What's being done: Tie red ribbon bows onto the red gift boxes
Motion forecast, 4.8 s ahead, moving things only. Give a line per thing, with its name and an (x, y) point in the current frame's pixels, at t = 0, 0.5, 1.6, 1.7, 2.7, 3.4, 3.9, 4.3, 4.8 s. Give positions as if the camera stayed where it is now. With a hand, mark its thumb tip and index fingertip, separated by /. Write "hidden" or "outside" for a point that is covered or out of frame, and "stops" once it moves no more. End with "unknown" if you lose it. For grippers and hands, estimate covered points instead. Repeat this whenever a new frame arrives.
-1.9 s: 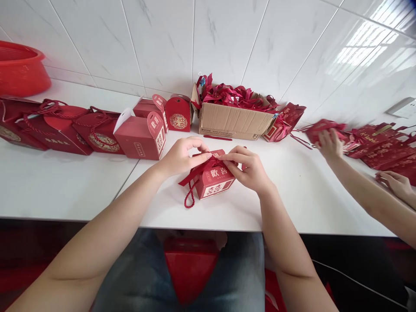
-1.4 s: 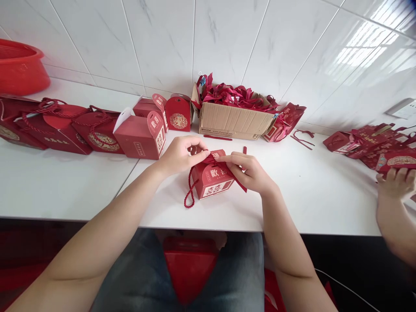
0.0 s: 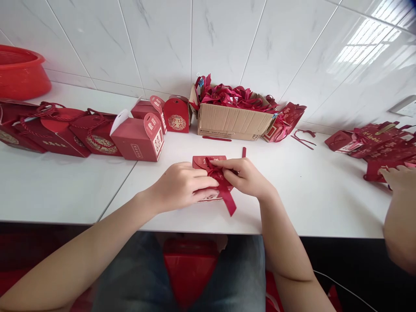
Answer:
red satin ribbon: (219, 176) (213, 174) (211, 174) (209, 174) (207, 173) (209, 173) (215, 172) (216, 171) (210, 169)
left hand: (217, 189)/(215, 187) (208, 186)/(208, 187) (211, 157)/(208, 155) (217, 159)/(213, 160) (208, 156)/(207, 151) (216, 159)/(215, 168) (216, 168)/(213, 170) (215, 169)/(212, 171) (203, 153)/(201, 156)
right hand: (228, 171)/(209, 164) (227, 172)/(209, 164) (224, 175)/(204, 175) (224, 175)/(204, 175) (225, 176)/(204, 175) (224, 172)/(211, 175) (227, 166)/(226, 165) (231, 165)/(230, 164) (228, 165)/(222, 160)

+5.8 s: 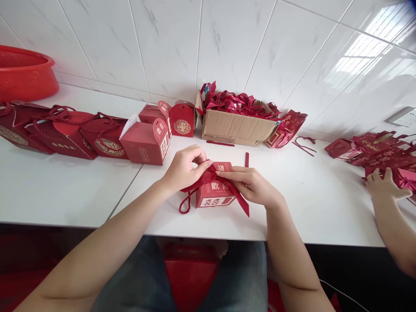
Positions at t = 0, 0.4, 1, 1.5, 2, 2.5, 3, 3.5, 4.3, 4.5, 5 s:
red gift box with cream label and cord handle: (215, 186) (216, 186) (217, 187) (218, 187) (218, 187) (221, 187) (223, 184) (222, 188) stops
red satin ribbon: (212, 172) (212, 173) (212, 173) (217, 174) (218, 174) (229, 177) (227, 170) (225, 172) (226, 172) (225, 174) (222, 175)
left hand: (211, 161)/(203, 167) (210, 161)/(202, 167) (210, 161)/(204, 166) (199, 140)/(199, 157) (202, 142)/(199, 167) (221, 192)/(229, 187) (231, 198)/(236, 202) (204, 191)/(202, 193) (200, 195)/(197, 198) (205, 193)/(195, 201) (200, 154)/(197, 157)
right hand: (234, 180)/(215, 175) (234, 180)/(215, 176) (237, 182)/(214, 178) (233, 188)/(227, 164) (255, 217)/(237, 153) (247, 184)/(236, 160) (237, 171)/(232, 170) (235, 167)/(231, 170) (234, 168)/(231, 170) (236, 170)/(232, 170) (243, 194)/(231, 154)

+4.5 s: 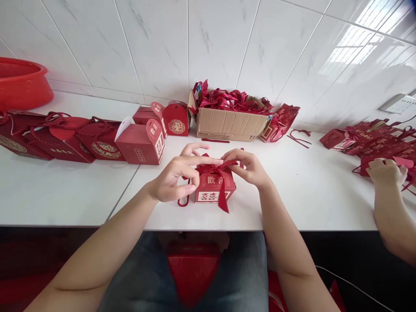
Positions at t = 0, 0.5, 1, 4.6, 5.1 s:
red gift box with cream label and cord handle: (214, 184) (214, 183) (214, 168) (290, 153) (290, 153)
red satin ribbon: (218, 169) (215, 170) (217, 158) (296, 142) (296, 142)
red gift box with rounded flaps and cream label: (141, 142) (141, 142) (141, 142) (226, 149) (231, 149)
small red gift box with gold emblem: (102, 140) (102, 140) (102, 140) (194, 145) (195, 144)
red gift box with gold lettering: (63, 140) (63, 140) (63, 140) (158, 148) (163, 143)
wide dark red gift box with gold emblem: (19, 135) (19, 135) (19, 135) hidden (118, 143)
left hand: (197, 187)/(188, 195) (191, 151)/(189, 154) (192, 152)/(190, 144) unknown
right hand: (228, 165)/(224, 165) (235, 186)/(223, 149) (223, 184)/(234, 133) (221, 159)/(249, 135) (226, 157)/(255, 135)

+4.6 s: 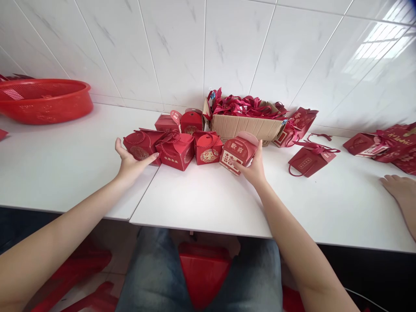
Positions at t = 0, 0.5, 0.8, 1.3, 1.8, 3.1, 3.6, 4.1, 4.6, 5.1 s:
red gift box with rounded flaps and cream label: (239, 153) (244, 153) (243, 153) (218, 164) (214, 167) (213, 173) stops
red satin ribbon: hidden hidden hidden hidden hidden hidden hidden (271, 198) (233, 206) (233, 208)
small red gift box with gold emblem: (208, 149) (209, 148) (210, 143) (206, 139) stops
red gift box with gold lettering: (176, 152) (180, 147) (183, 139) (178, 138) stops
right hand: (234, 163)/(263, 139) (238, 161)/(269, 139) (237, 162)/(267, 139) (231, 167)/(232, 152) (225, 172)/(222, 161) unknown

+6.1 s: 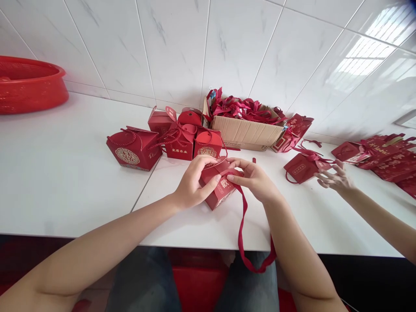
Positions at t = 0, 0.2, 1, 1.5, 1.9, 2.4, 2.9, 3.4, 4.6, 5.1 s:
red satin ribbon: (242, 225) (242, 225) (240, 225) (239, 224) (239, 224) (240, 213) (231, 184) (223, 181) (206, 204) (222, 162)
left hand: (219, 177)/(218, 164) (220, 178)/(220, 165) (220, 178)/(220, 166) (220, 182)/(222, 163) (222, 182)/(227, 166) (212, 162)/(219, 156) (174, 136)/(192, 129) (135, 121)/(162, 117) (211, 172)/(206, 172) (181, 167)/(176, 168)
right hand: (228, 176)/(229, 173) (226, 179)/(231, 177) (223, 171)/(224, 174) (226, 168)/(225, 172) (225, 167)/(224, 170) (228, 166)/(233, 164) (235, 181)/(227, 160) (231, 188)/(225, 176) (239, 166)/(240, 165) (257, 157)/(264, 173)

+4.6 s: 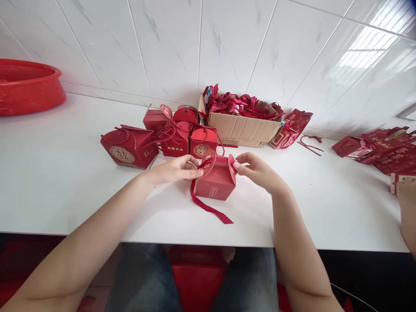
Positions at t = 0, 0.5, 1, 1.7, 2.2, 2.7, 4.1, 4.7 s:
red gift box with rounded flaps and cream label: (215, 178) (216, 178) (218, 179) (221, 171) (219, 167) (217, 166) (225, 165) (237, 179)
red satin ribbon: (200, 201) (215, 159) (221, 158) (216, 140) (210, 130) (211, 126) (221, 121) (238, 125)
left hand: (204, 169)/(201, 170) (174, 164)/(169, 166) (172, 146)/(166, 146) (214, 99)/(212, 92) (218, 68)/(202, 40) (226, 41)/(208, 44) (238, 22)/(229, 26) (284, 30)/(275, 29)
right hand: (233, 163)/(235, 162) (250, 153)/(258, 169) (288, 136)/(276, 152) (300, 77)/(258, 96) (249, 92)/(251, 81) (264, 90)/(267, 84) (271, 82)/(275, 61) (278, 75)/(277, 56)

